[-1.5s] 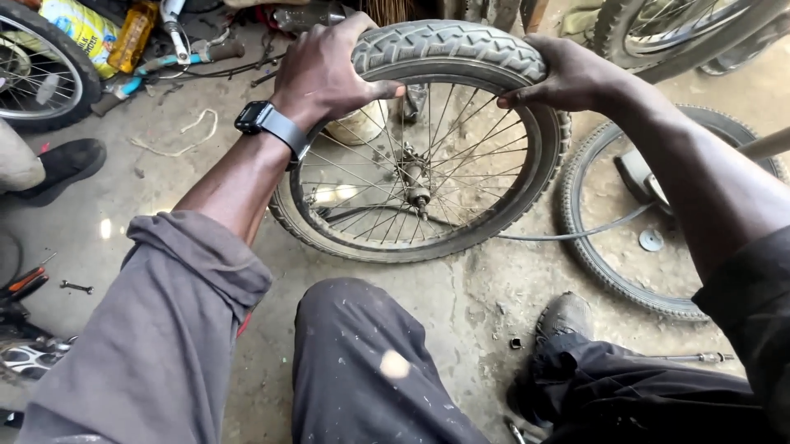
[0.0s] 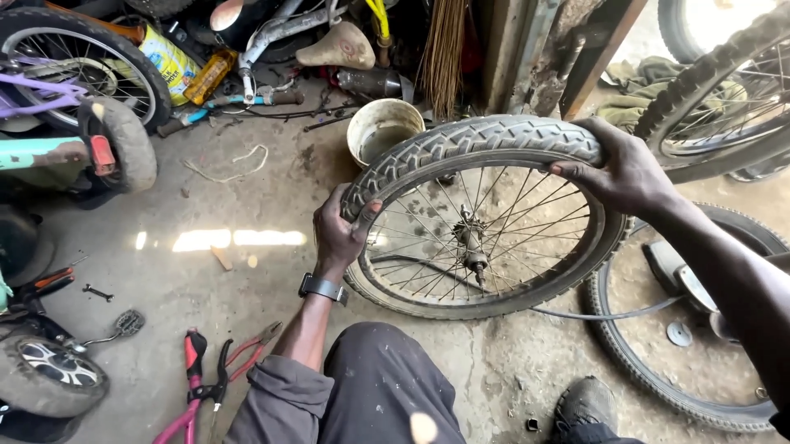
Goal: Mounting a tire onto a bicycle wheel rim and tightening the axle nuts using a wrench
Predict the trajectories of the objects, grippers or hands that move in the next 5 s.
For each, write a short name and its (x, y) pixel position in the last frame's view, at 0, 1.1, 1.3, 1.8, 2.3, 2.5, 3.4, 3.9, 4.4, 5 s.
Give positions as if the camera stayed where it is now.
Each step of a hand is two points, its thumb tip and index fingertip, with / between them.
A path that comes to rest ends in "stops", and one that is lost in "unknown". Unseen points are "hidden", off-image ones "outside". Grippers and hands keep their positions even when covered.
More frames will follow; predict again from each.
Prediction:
spoked bicycle wheel with grey treaded tire: (479, 222) (523, 184) (528, 201) (503, 199) (481, 197) (481, 194) (553, 184) (571, 181) (591, 163) (573, 163)
left hand: (380, 205)/(364, 196) (401, 191)/(385, 153) (457, 201)/(431, 146) (437, 160)/(429, 154) (373, 168)/(378, 164) (371, 170)/(376, 163) (508, 186)/(477, 138) (516, 185)/(481, 137) (536, 188)/(498, 130) (549, 198)/(524, 137)
right hand: (556, 174)/(564, 134) (563, 152)/(573, 96) (516, 170)/(523, 129) (583, 195)/(607, 134) (529, 184)/(564, 140) (540, 190)/(563, 126) (593, 178)/(614, 121) (602, 175)/(631, 114) (516, 276)/(516, 261) (502, 268)/(504, 259)

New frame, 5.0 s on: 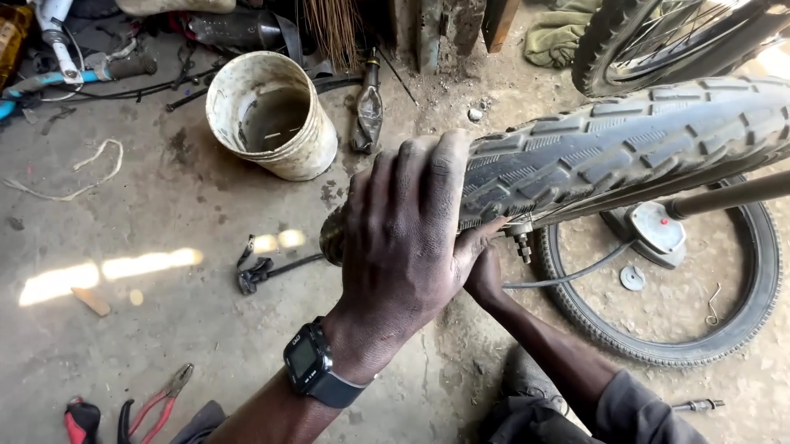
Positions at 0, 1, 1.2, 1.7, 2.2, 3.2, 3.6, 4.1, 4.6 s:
spoked bicycle wheel with grey treaded tire: (543, 173) (524, 196) (513, 217) (429, 246) (439, 282) (530, 301) stops
small metal valve piece: hidden (560, 257) (631, 217) (597, 217) (572, 217) (500, 363) (642, 406) outside outside
left hand: (506, 214)/(460, 126) (378, 220)/(332, 169) (351, 242)/(310, 193) (280, 256)/(251, 248) (320, 247)/(294, 248) (497, 369)/(500, 365) (578, 386)/(578, 382) (625, 299)/(622, 296) (645, 360)/(651, 352)
right hand: (453, 258)/(454, 245) (576, 272)/(571, 269) (650, 232)/(643, 232) (604, 207)/(597, 214) (573, 222)/(572, 226) (516, 380)/(509, 368) outside outside outside

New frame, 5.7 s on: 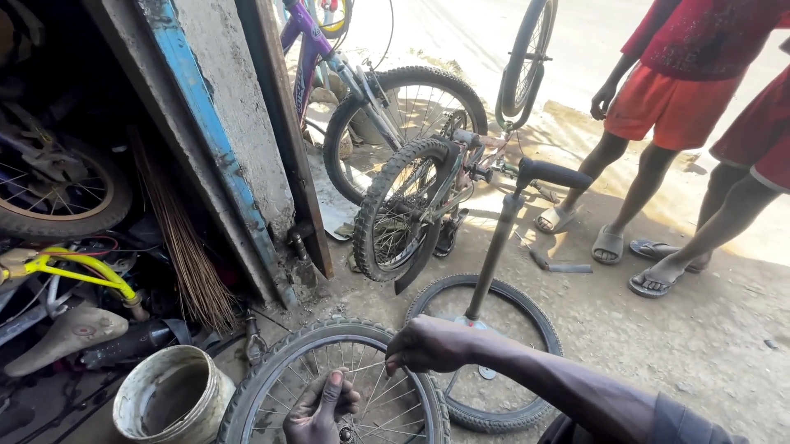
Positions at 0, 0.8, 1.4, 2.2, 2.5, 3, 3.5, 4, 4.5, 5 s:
spoked bicycle wheel with grey treaded tire: (336, 401) (336, 401) (336, 401) (328, 436) (323, 421) (415, 383) outside outside outside outside
small metal valve piece: (385, 364) (374, 366) (377, 359) (381, 332) (483, 399) outside hidden hidden outside outside
left hand: (336, 378)/(344, 375) (369, 374)/(374, 372) (355, 384)/(357, 378) (332, 388)/(306, 386) (331, 383)/(315, 383) (429, 412)/(407, 396) outside outside outside outside
right hand: (393, 370)/(394, 376) (379, 368)/(365, 362) (382, 360)/(386, 359) (382, 338)/(385, 334) (360, 313)/(362, 317) (584, 366)/(582, 362) unknown

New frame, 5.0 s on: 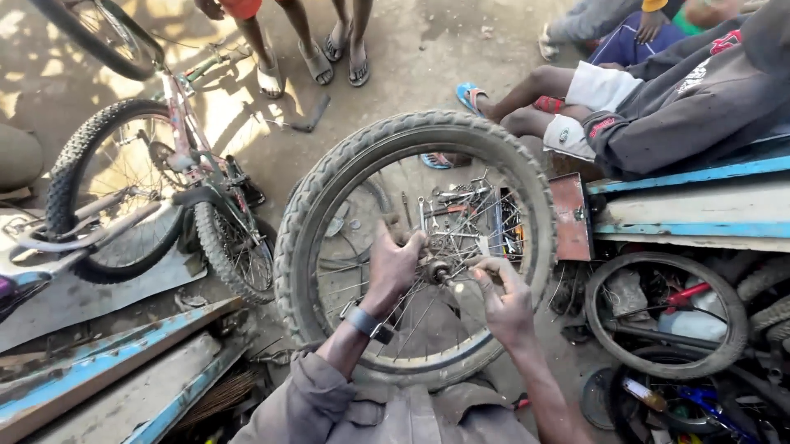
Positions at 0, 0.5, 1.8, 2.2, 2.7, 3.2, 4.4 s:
spoked bicycle wheel with grey treaded tire: (417, 250) (400, 237) (403, 278) (400, 246) (399, 234) (401, 236) (396, 231)
small metal valve piece: (474, 263) (445, 259) (423, 274) (413, 251) (414, 231) (419, 233) (424, 252)
left hand: (424, 239)/(401, 223) (379, 220)/(365, 208) (335, 314)/(330, 297) (353, 286)/(348, 278) (381, 283)/(379, 276) (381, 278)/(379, 272) (425, 253)/(425, 250)
right hand: (474, 274)/(472, 274) (449, 260)/(445, 263) (426, 268)/(424, 267) (417, 242)/(418, 240) (416, 225)/(417, 226) (421, 224)/(421, 224) (424, 251)/(423, 249)

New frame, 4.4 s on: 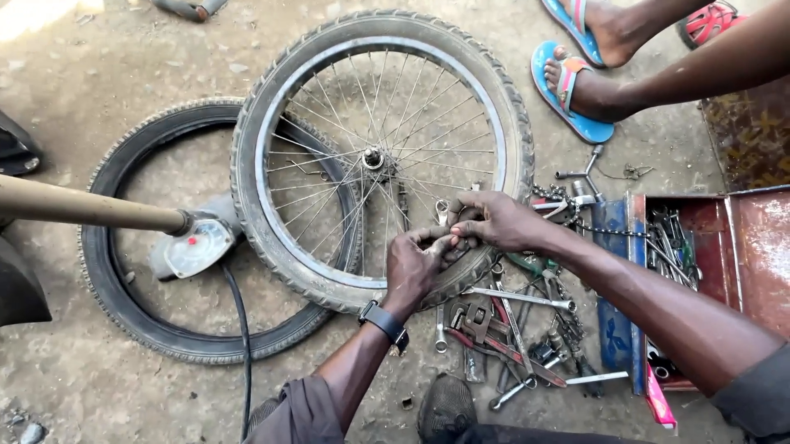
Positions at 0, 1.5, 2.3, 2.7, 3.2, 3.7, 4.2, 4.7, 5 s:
left hand: (450, 236)/(450, 226) (447, 252)/(454, 251) (446, 258)/(443, 256) (456, 275)/(454, 260) (457, 282)/(455, 258) stops
right hand: (455, 228)/(450, 223) (462, 244)/(465, 241) (460, 252)/(462, 247) (456, 249)/(458, 247) (453, 244)/(457, 242) (452, 245)/(464, 241) (467, 254)/(479, 246) (454, 252)/(454, 249) (449, 249)/(448, 247)

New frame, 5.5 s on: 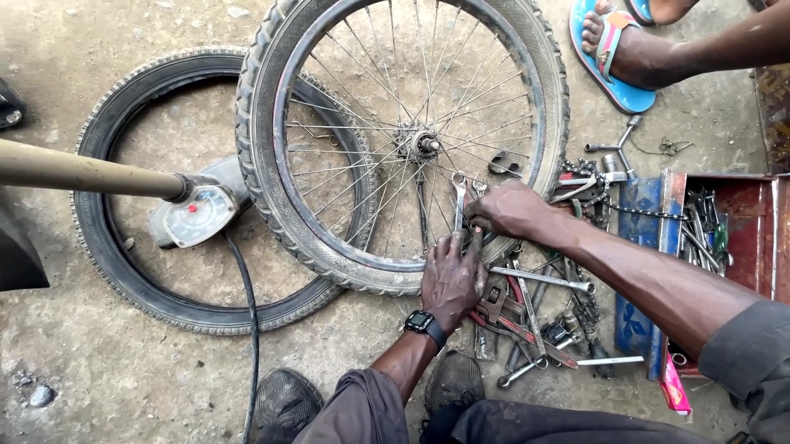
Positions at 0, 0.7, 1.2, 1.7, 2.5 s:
spoked bicycle wheel with grey treaded tire: (406, 138) (407, 136) (406, 135) (407, 137) (427, 131)
right hand: (474, 220)/(482, 217) (485, 225)/(481, 223) (476, 225)/(476, 226) (473, 220)/(486, 218) (498, 241)/(497, 231)

